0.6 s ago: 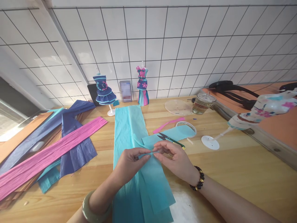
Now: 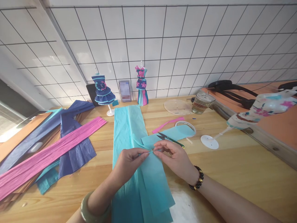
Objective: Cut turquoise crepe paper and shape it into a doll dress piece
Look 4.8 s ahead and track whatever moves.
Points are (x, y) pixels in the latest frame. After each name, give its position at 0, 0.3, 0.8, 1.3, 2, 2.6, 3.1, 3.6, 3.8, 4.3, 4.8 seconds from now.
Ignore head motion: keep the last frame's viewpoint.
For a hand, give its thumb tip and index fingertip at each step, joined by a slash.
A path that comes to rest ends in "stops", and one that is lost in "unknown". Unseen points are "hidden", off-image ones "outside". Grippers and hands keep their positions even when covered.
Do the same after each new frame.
small turquoise crepe paper piece: (157, 180) (157, 180) (158, 181) (158, 182) (157, 182) (161, 183) (160, 178) (157, 174) (159, 173) (155, 174) (141, 151)
left hand: (148, 154)/(150, 156) (147, 150)/(149, 153) (148, 151)/(151, 153) (148, 152)/(150, 154) (148, 151)/(150, 155) (149, 153)/(150, 157) (146, 150)/(148, 153) (145, 148)/(146, 151) (145, 148)/(148, 151) (153, 159)/(150, 165) (137, 141)/(139, 148)
right hand: (156, 152)/(155, 148) (156, 149)/(154, 145) (153, 150)/(152, 145) (153, 151)/(152, 145) (153, 151)/(151, 140) (154, 152)/(151, 141) (157, 148)/(154, 140) (158, 145)/(155, 138) (158, 144)/(156, 138) (160, 142)/(157, 137) (159, 162)/(148, 156)

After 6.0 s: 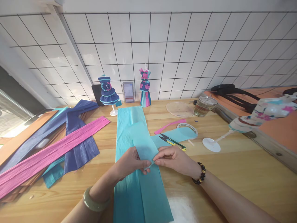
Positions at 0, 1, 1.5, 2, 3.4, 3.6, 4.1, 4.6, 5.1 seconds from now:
small turquoise crepe paper piece: (143, 144) (141, 141) (145, 137) (148, 134) (148, 139) stops
left hand: (154, 163)/(154, 166) (154, 162)/(155, 163) (156, 158)/(151, 154) (155, 156)/(151, 151) (150, 147)/(147, 151) (150, 147)/(147, 151) (150, 148)/(147, 151) (150, 148)/(144, 150) (149, 148)/(145, 146)
right hand: (156, 162)/(153, 163) (156, 155)/(156, 155) (159, 150)/(157, 149) (158, 147)/(156, 146) (156, 146)/(155, 148) (156, 146)/(155, 148) (156, 147)/(156, 148) (156, 147)/(158, 144) (157, 146)/(159, 142)

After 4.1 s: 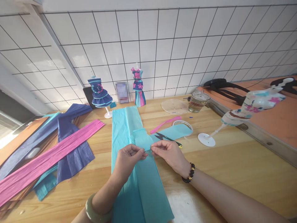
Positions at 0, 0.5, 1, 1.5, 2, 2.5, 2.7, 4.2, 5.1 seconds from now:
left hand: (145, 148)/(142, 152) (145, 149)/(139, 151) (145, 149)/(140, 147) (148, 151)/(143, 142) stops
right hand: (151, 147)/(152, 148) (151, 147)/(153, 143) (152, 146)/(155, 142) (151, 149)/(152, 143) (150, 151)/(151, 143) (150, 150)/(151, 141) (153, 143)/(151, 140) (152, 148)/(152, 146) (151, 149)/(152, 140)

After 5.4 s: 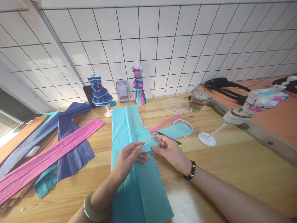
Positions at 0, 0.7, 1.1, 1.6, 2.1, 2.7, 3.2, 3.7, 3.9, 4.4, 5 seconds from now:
small turquoise crepe paper piece: (145, 139) (145, 139) (145, 139) (146, 140) (145, 148) (138, 146) (140, 142) (142, 140) (143, 139) (141, 141) (138, 139)
left hand: (143, 145)/(145, 145) (146, 149)/(143, 152) (146, 149)/(141, 149) (148, 150)/(143, 143) (131, 136)/(138, 135) (114, 134)/(123, 132) (126, 139)/(126, 140) (129, 141)/(126, 139) (132, 143)/(131, 140) (127, 139)/(131, 141) (129, 140)/(129, 141)
right hand: (152, 147)/(152, 138) (152, 146)/(152, 138) (152, 144)/(152, 138) (150, 148)/(151, 137) (150, 155)/(148, 137) (153, 156)/(151, 133) (158, 149)/(156, 128) (159, 139)/(161, 123) (160, 136)/(162, 123) (162, 135)/(162, 126) (219, 134)/(220, 131)

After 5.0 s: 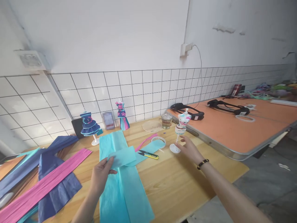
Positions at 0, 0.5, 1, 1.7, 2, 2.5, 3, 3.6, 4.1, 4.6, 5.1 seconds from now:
small turquoise crepe paper piece: (123, 157) (127, 144) (143, 131) (147, 134) (148, 133) (149, 132) (151, 135) stops
white doll mannequin stand with paper scraps: (181, 129) (163, 144) (158, 146) stops
left hand: (116, 158)/(116, 160) (124, 144)/(123, 148) (137, 130)/(139, 133) (143, 132)/(144, 135) (145, 132)/(147, 134) (149, 133)/(149, 135) (148, 132)/(149, 138) (154, 134)/(157, 135) (160, 138)/(157, 133) (157, 137)/(155, 134) (156, 137)/(152, 138)
right hand: (177, 143)/(179, 141) (162, 157)/(163, 163) (161, 160)/(158, 157) (169, 130)/(167, 131) (171, 130)/(170, 130) (175, 128)/(172, 131) (178, 132)/(176, 134) (168, 136)/(167, 136) (167, 135)/(166, 134) (165, 134)/(167, 125) (165, 133)/(161, 129)

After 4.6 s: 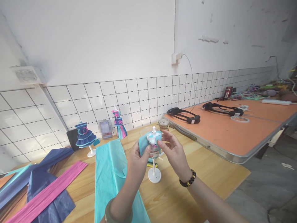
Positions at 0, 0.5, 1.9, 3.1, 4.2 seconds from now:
small turquoise crepe paper piece: (145, 143) (146, 141) (153, 141) (152, 141) (149, 146)
white doll mannequin stand with paper scraps: (155, 152) (154, 152) (156, 152) (152, 154) (150, 158)
left hand: (152, 146)/(150, 142) (151, 145)/(147, 146) (152, 153)/(156, 149) (152, 149)/(154, 149) (151, 147)/(147, 138)
right hand: (160, 141)/(162, 132) (159, 141)/(155, 136) (159, 141)/(153, 138) (155, 148)/(153, 139) (152, 153)/(150, 143)

